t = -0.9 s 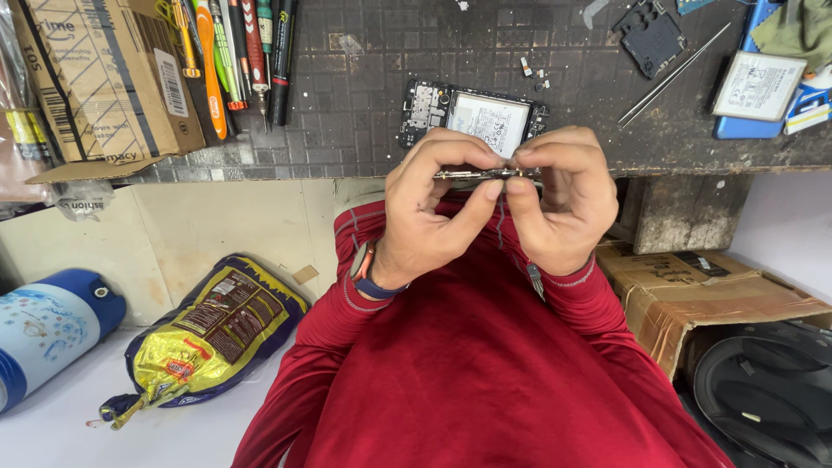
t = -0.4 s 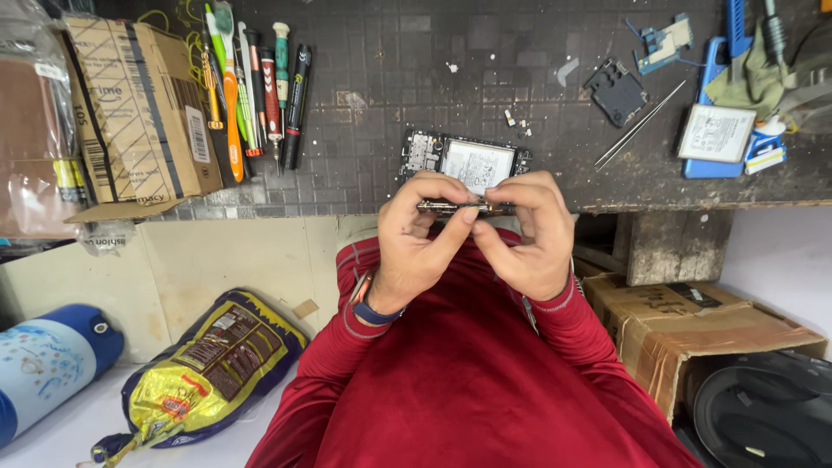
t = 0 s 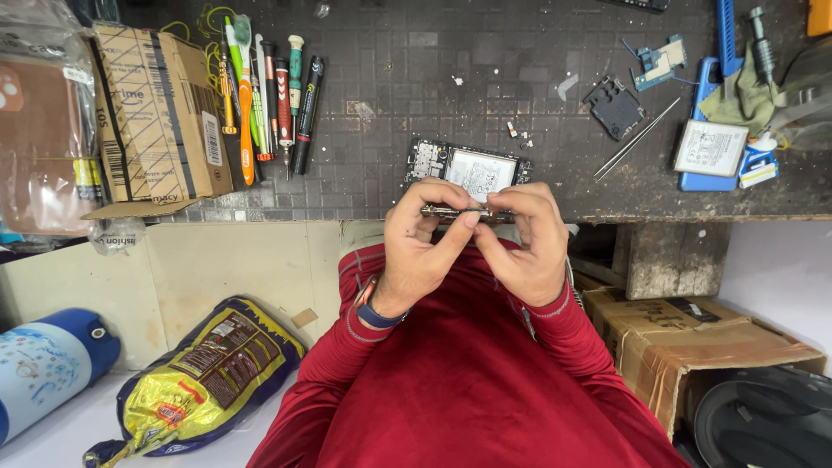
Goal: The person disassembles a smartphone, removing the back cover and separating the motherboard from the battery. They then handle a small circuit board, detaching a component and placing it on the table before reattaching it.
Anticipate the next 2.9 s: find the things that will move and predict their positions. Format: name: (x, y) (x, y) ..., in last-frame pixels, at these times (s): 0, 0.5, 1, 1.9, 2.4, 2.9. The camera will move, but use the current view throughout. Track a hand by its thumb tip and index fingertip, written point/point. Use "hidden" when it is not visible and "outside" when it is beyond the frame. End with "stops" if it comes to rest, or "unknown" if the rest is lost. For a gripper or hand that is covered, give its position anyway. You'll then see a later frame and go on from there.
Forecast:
small green circuit board: (468, 213) (463, 219) (481, 203) (579, 147) (577, 145) (569, 152)
left hand: (470, 216)/(459, 201) (458, 220)/(447, 207) (468, 211)/(456, 186) (466, 215)/(460, 207) (484, 246)/(476, 239) (497, 281)/(488, 275)
right hand: (477, 224)/(497, 196) (470, 232)/(489, 198) (501, 207)/(516, 192) (584, 162)/(611, 159) (581, 163)/(605, 159) (571, 171)/(593, 166)

